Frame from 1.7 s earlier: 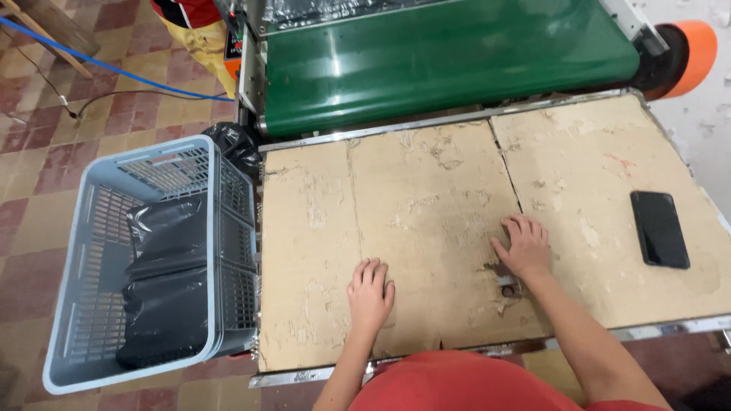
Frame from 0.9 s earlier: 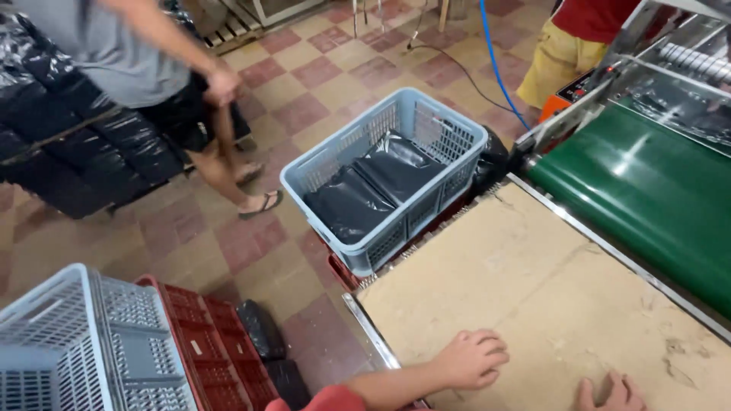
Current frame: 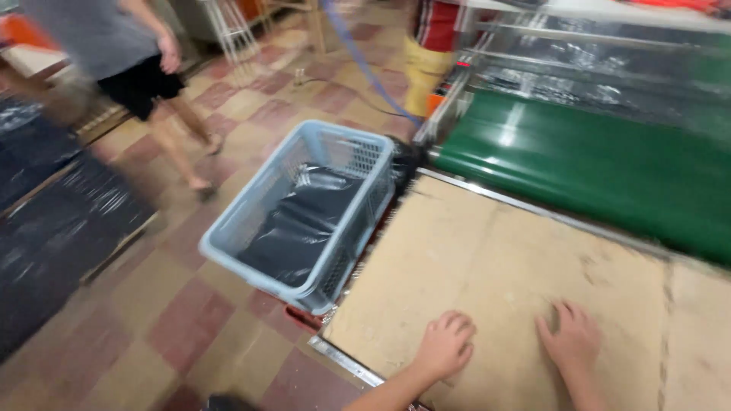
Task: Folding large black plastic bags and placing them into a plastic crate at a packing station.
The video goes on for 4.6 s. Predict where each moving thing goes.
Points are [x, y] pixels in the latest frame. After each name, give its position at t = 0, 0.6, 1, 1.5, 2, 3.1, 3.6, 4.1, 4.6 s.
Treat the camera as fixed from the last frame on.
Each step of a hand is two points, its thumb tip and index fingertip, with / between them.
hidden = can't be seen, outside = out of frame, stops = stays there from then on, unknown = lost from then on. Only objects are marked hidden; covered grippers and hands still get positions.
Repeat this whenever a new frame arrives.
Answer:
stack of black plastic bags: [588, 69] [588, 69] [588, 69] [578, 170] [507, 278] [490, 339] [488, 340] [513, 404] [487, 367]
left hand: [471, 346]/[475, 329] [478, 344]/[481, 328] [480, 341]/[484, 328] [525, 343]/[527, 326] [401, 300]/[399, 291] [357, 312]/[340, 301] [339, 302]/[334, 304] [306, 329]/[314, 320] [350, 236]/[348, 234]
right hand: [539, 319]/[557, 302] [557, 261]/[566, 256] [599, 210]/[582, 216] [591, 231]/[584, 227] outside outside outside outside outside

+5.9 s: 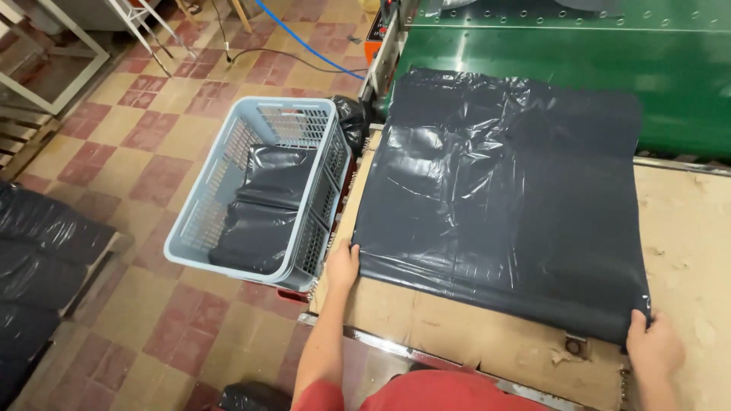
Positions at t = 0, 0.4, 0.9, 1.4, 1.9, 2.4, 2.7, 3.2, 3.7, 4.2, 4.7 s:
stack of black plastic bags: [503, 194] [496, 226] [492, 235] [478, 227] [479, 225] [482, 244] [479, 246] [483, 246] [484, 254] [502, 214] [483, 249]
left hand: [355, 245]/[351, 247] [343, 283]/[337, 288] [438, 294]/[433, 263] [462, 201]/[462, 178] [466, 185]/[469, 173] [437, 184]/[434, 172] [375, 172]/[375, 163] [449, 177]/[445, 155] [385, 171]/[393, 163] [377, 157]/[379, 149] [371, 278]/[366, 274]
right hand: [639, 310]/[649, 314] [649, 358]/[658, 367] [500, 306]/[511, 280] [501, 205]/[511, 186] [600, 150]/[618, 156] [614, 186]/[625, 177] [615, 211]/[608, 218] [513, 192]/[518, 177] [605, 186]/[603, 178] [664, 179]/[671, 180] [634, 330]/[627, 322]

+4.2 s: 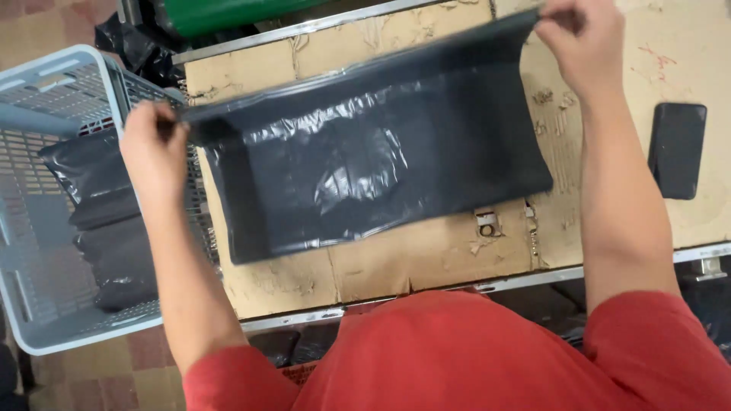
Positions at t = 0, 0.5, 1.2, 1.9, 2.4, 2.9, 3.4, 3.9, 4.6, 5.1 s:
stack of black plastic bags: [371, 148] [372, 187] [376, 184] [382, 181] [398, 230] [456, 194] [455, 204] [462, 215] [459, 223] [477, 246]
left hand: [182, 134]/[173, 125] [271, 267]/[262, 270] [337, 215]/[305, 192] [304, 259]/[284, 221] [372, 293]/[364, 286] [367, 204]/[363, 207] [380, 196]/[369, 200] [402, 178]/[390, 173] [455, 149]/[436, 125] [482, 191]/[475, 175]
right hand: [542, 20]/[549, 22] [538, 196]/[531, 194] [416, 183]/[431, 149] [429, 177]/[446, 144] [356, 303]/[351, 291] [449, 267]/[448, 252] [457, 265]/[457, 253] [418, 244]/[435, 200] [496, 201]/[523, 169] [531, 191]/[582, 162]

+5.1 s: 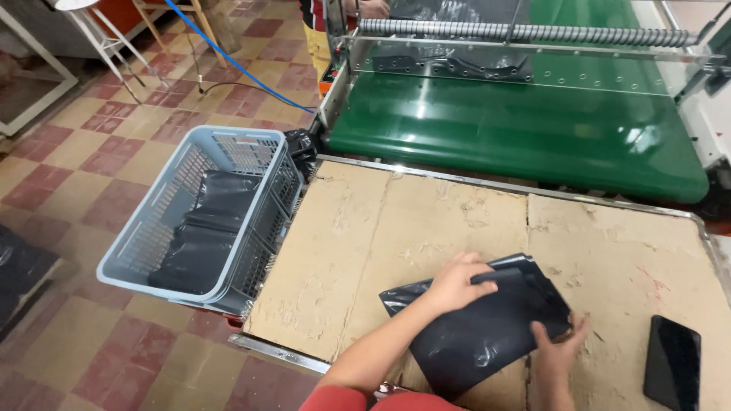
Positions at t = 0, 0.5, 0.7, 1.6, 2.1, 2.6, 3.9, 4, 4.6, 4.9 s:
stack of black plastic bags: [480, 325] [435, 288] [307, 308] [186, 236] [207, 262] [192, 256] [189, 261] stops
left hand: [494, 284]/[492, 275] [370, 296]/[341, 273] [299, 301]/[284, 272] [146, 223]/[138, 226] [171, 245]/[164, 238] [158, 252]/[184, 237] [188, 236]/[185, 221] [219, 251]/[220, 236] [337, 282]/[334, 267] [335, 280]/[334, 267]
right hand: [537, 324]/[584, 318] [486, 292]/[501, 270] [329, 298]/[325, 284] [222, 223]/[225, 210] [234, 233]/[237, 228] [206, 246]/[202, 235] [304, 239]/[316, 214] [360, 262]/[376, 240] [434, 311]/[461, 291] [432, 310]/[462, 289]

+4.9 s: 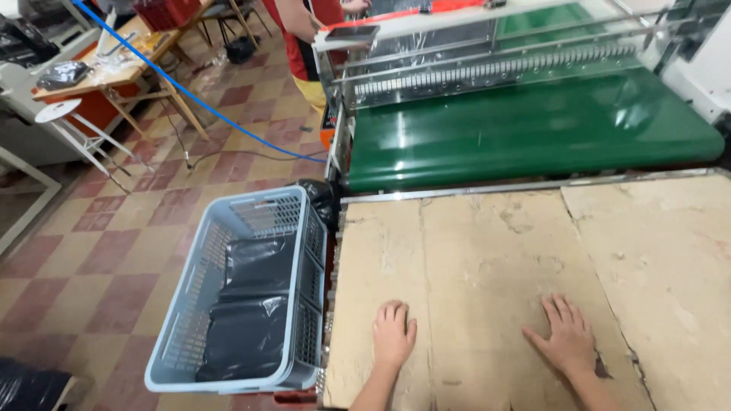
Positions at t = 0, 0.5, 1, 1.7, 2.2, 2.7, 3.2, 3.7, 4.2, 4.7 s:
stack of black plastic bags: [423, 59] [423, 59] [423, 59] [482, 189] [469, 336] [469, 239] [480, 248] [494, 283] [497, 304] [489, 313]
left hand: [414, 321]/[407, 308] [417, 312]/[413, 306] [431, 195]/[439, 196] [436, 254]/[438, 246] unknown
right hand: [523, 327]/[544, 298] [523, 326]/[545, 296] [530, 334]/[546, 304] [611, 233]/[592, 242] outside [633, 260]/[637, 254] [638, 305]/[650, 305] [708, 391]/[701, 386] [679, 352]/[670, 348] [691, 355]/[691, 358]

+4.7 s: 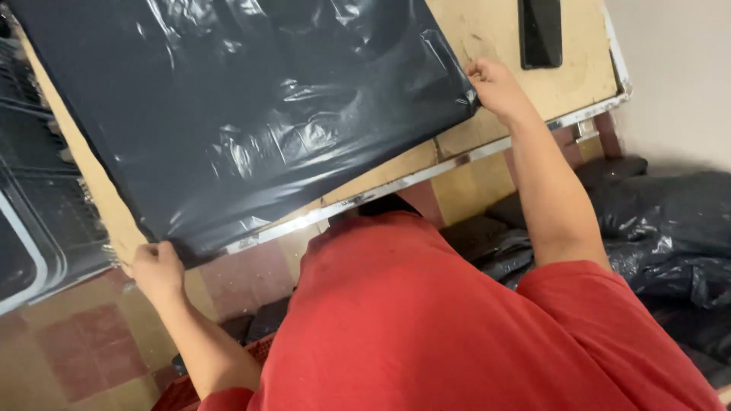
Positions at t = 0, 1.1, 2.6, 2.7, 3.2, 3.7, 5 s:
stack of black plastic bags: [251, 103] [265, 123] [259, 41] [258, 39] [255, 2] outside [274, 86]
left hand: [160, 247]/[164, 251] [169, 253]/[173, 264] outside outside outside outside [18, 52]/[65, 59]
right hand: [465, 79]/[465, 82] [446, 106]/[451, 93] outside outside outside outside outside

